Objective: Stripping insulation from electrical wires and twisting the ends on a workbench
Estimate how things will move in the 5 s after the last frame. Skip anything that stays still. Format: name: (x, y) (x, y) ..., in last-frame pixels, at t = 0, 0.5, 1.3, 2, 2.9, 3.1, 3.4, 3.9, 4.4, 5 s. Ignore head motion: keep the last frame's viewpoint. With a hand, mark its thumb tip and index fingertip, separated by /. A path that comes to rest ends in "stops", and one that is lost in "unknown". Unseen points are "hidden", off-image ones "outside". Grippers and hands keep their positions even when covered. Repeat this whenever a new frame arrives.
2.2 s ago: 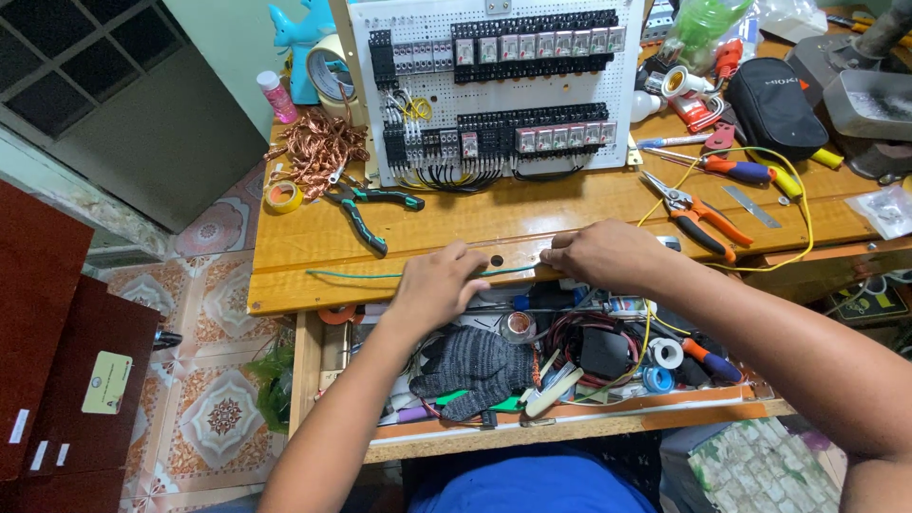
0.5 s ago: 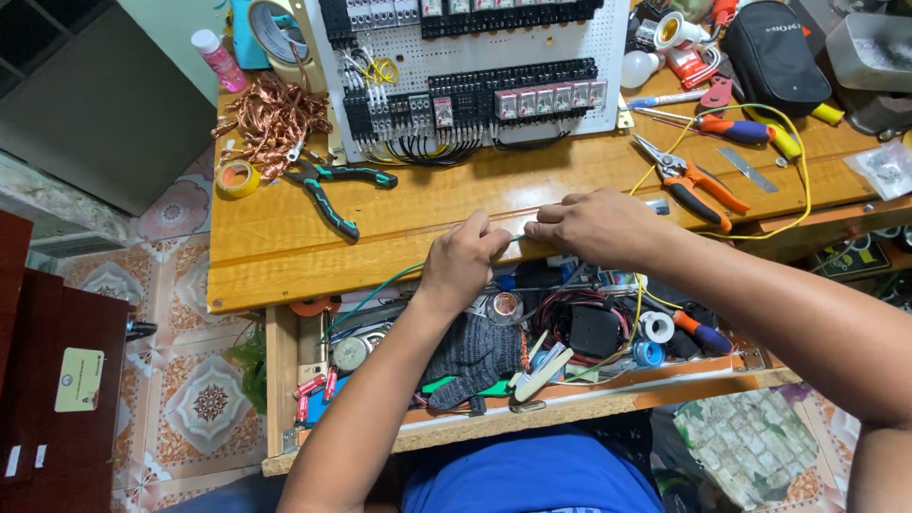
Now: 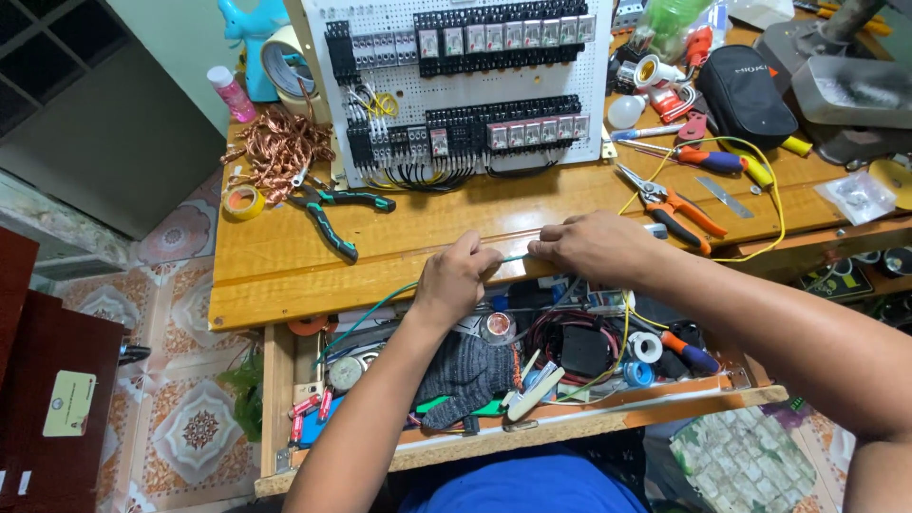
green insulated wire: (408, 288) (407, 286) (406, 283) (404, 286) (409, 287) (421, 287) stops
silver utility knife: (653, 231) (654, 231) (655, 231) (660, 232) (673, 236) (674, 238) (671, 238) stops
left hand: (480, 263)/(495, 269) (480, 266)/(498, 269) (480, 273)/(507, 269) (478, 272)/(506, 269) (483, 272)/(513, 259) (495, 266)/(523, 255) (498, 264)/(519, 264) stops
right hand: (555, 251)/(541, 253) (566, 251)/(561, 251) (545, 256)/(545, 257) (558, 256)/(552, 257) (569, 258)/(563, 260) (567, 256)/(562, 260) (565, 253)/(560, 253) (551, 252)/(545, 256) (555, 253)/(541, 253) (572, 249)/(541, 247)

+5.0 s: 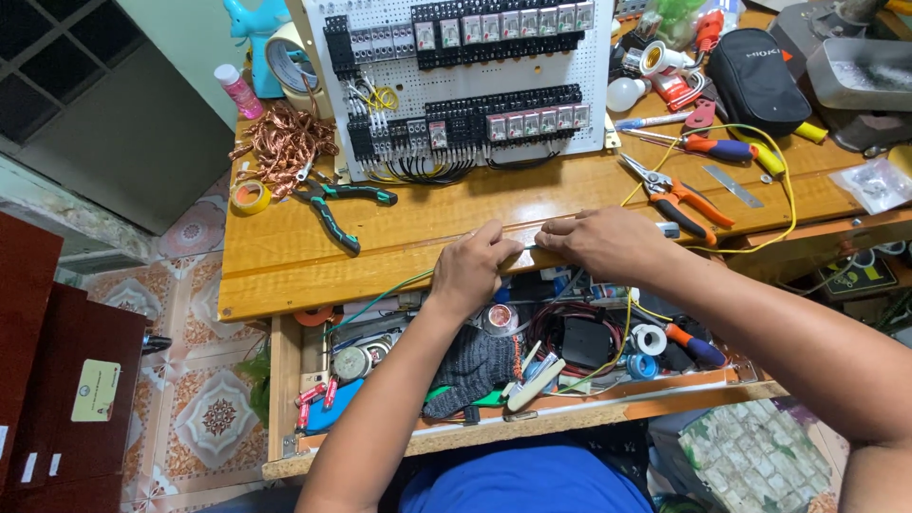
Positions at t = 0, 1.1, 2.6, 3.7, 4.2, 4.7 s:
right hand: (571, 242)/(540, 240) (553, 244)/(543, 247) (567, 245)/(545, 244) (575, 246)/(551, 245) (574, 247)/(556, 245) (581, 244)/(566, 244)

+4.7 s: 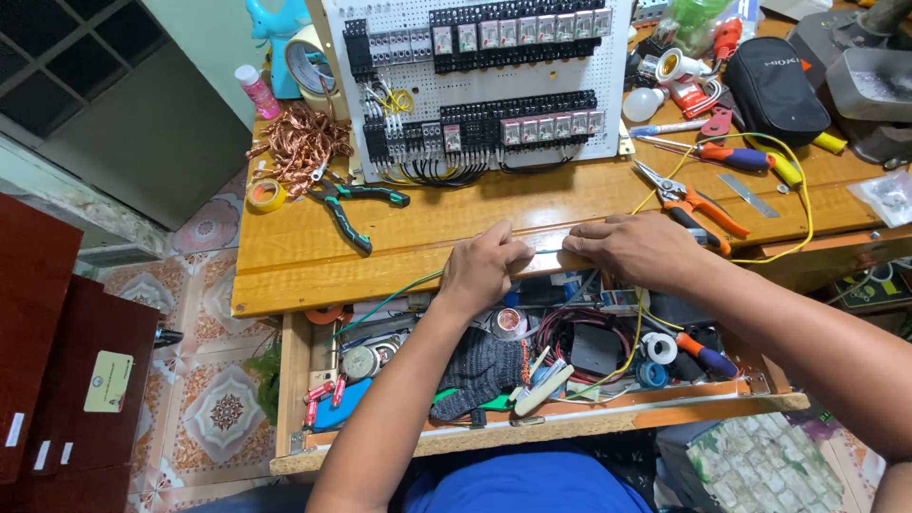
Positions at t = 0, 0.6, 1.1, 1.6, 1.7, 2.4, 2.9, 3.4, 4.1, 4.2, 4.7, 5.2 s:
green insulated wire: (433, 276) (435, 275) (453, 266) stops
silver utility knife: (695, 237) (710, 230) (710, 231) (713, 230) (710, 227) (705, 220) (702, 224) (692, 230) (698, 233) (697, 233) (716, 234) (724, 232)
left hand: (506, 258)/(525, 263) (509, 256)/(525, 259) (535, 248)/(538, 243) (544, 243)/(545, 248) (541, 245)/(542, 250) (536, 244)/(541, 252) (546, 243)/(539, 244) stops
right hand: (593, 249)/(577, 249) (602, 245)/(589, 244) (600, 245)/(593, 249) (598, 247)/(593, 249) (599, 247)/(597, 250) (598, 241)/(591, 244) (602, 246)/(589, 244) (614, 259)/(578, 246) (609, 261)/(582, 244) (609, 261)/(584, 247) (618, 253)/(595, 243) (619, 245)/(602, 242)

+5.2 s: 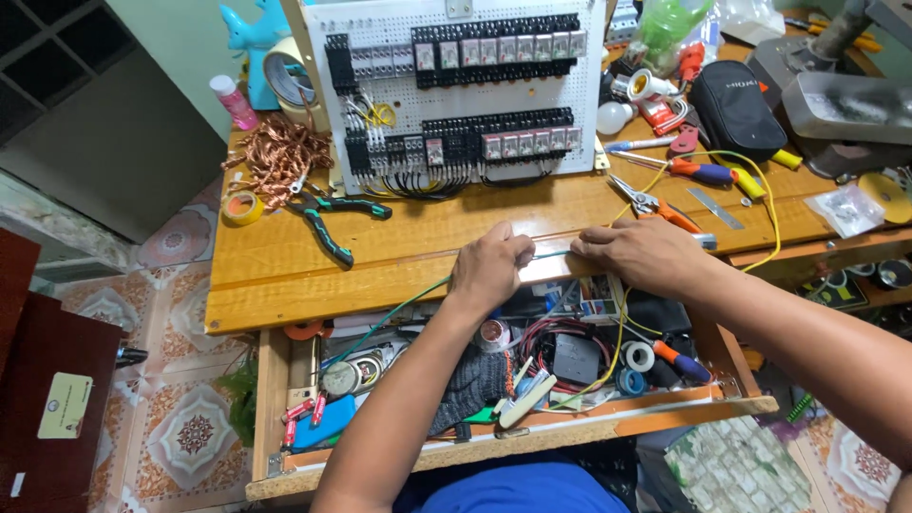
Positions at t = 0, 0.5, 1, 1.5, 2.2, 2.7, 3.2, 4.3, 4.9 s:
green insulated wire: (439, 284) (438, 283) (436, 283) (438, 283) (434, 288) (446, 274) (467, 241) (493, 306) (550, 308)
silver utility knife: (698, 242) (707, 242) (695, 232) (695, 224) (714, 213) (643, 193) (651, 182) (701, 243) (687, 239)
left hand: (525, 256)/(528, 256) (524, 255)/(526, 257) (526, 256)/(527, 257) (523, 255)/(528, 258) (528, 256)/(530, 254) (547, 255)/(541, 242) (579, 236)/(575, 241) (605, 251)/(571, 243) (591, 254)/(603, 256)
right hand: (600, 256)/(584, 253) (606, 253)/(589, 251) (597, 246)/(607, 262) (591, 245)/(611, 255) (627, 245)/(643, 261) (635, 201)/(630, 184) (628, 188)/(631, 154) (633, 224)/(633, 207) (642, 220)/(641, 204)

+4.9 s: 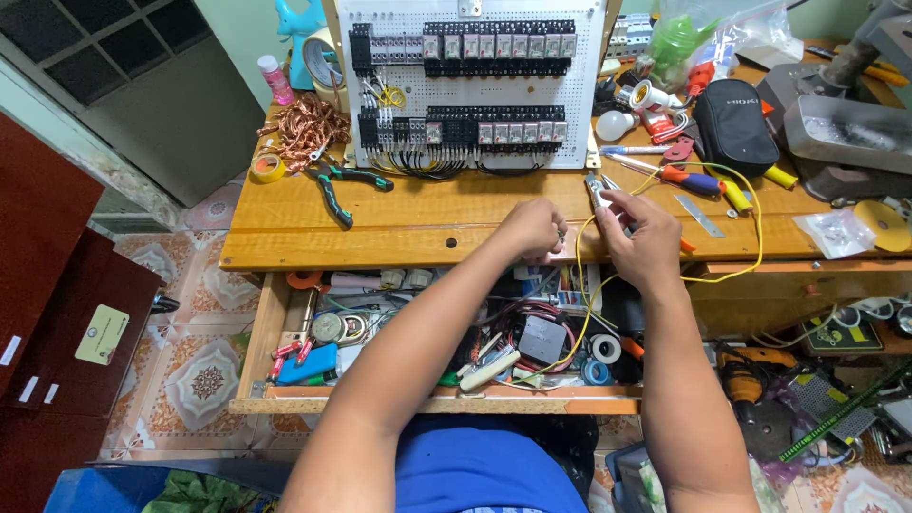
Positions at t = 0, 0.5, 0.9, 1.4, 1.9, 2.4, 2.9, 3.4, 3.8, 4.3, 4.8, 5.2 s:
green insulated wire: (518, 288) (564, 295) (575, 299) (535, 294) (509, 277) (505, 275) (444, 292) (455, 271) (456, 275) (448, 303) (229, 309) (225, 290)
bare copper wire strand: hidden hidden hidden (547, 239) (549, 239) (552, 239) (483, 274) (532, 242) (526, 241) (522, 246) (419, 269) (437, 261)
left hand: (560, 241)/(571, 244) (559, 252)/(563, 247) (566, 257)/(548, 241) (524, 260)/(507, 262) (476, 285)/(459, 290) (473, 304)/(452, 313) (362, 331)/(337, 349) (391, 255)/(408, 240) (445, 233)/(466, 252) (432, 272)/(435, 307) (173, 298)/(182, 325) (156, 274)/(177, 294)
right hand: (601, 208)/(601, 192) (592, 214)/(590, 199) (589, 214)/(587, 200) (588, 218)/(584, 203) (552, 243)/(541, 225) (514, 269)/(515, 271) (483, 276)/(489, 260) (469, 257)/(462, 255) (467, 265)/(460, 262) (451, 280)/(451, 277) (422, 277)/(421, 266) (331, 303)/(338, 294)

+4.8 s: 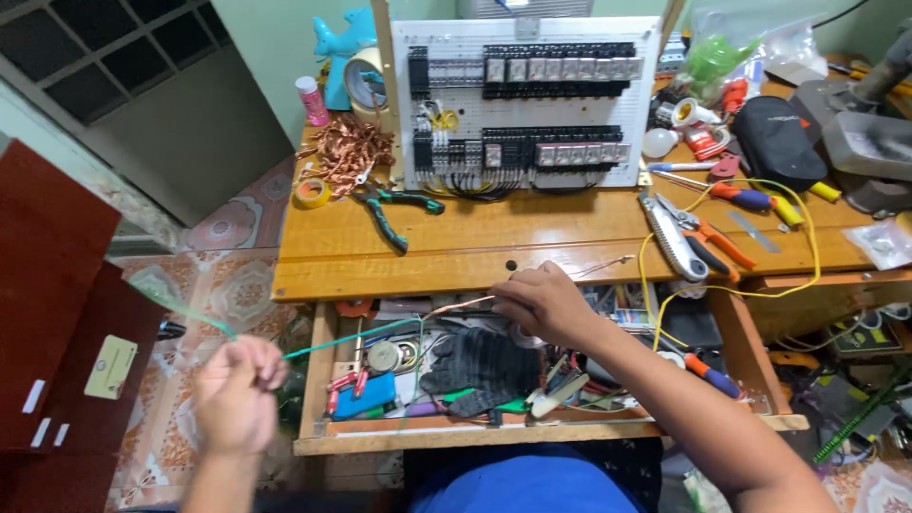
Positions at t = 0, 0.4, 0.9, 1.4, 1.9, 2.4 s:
green insulated wire: (306, 351) (303, 330) (345, 300) (285, 336) (297, 297) (346, 311)
bare copper wire strand: (492, 298) (520, 292) (529, 291) (536, 291) (502, 294) (492, 277)
left hand: (246, 342)/(258, 370) (230, 318)/(254, 337) (359, 292)/(405, 286) (192, 312)/(234, 331) (209, 271)/(252, 272) (278, 267)/(309, 273)
right hand: (496, 306)/(493, 294) (411, 339)/(414, 328) (412, 300)/(411, 310) (410, 323)/(415, 326) (375, 331)/(373, 323) (355, 291)/(360, 294)

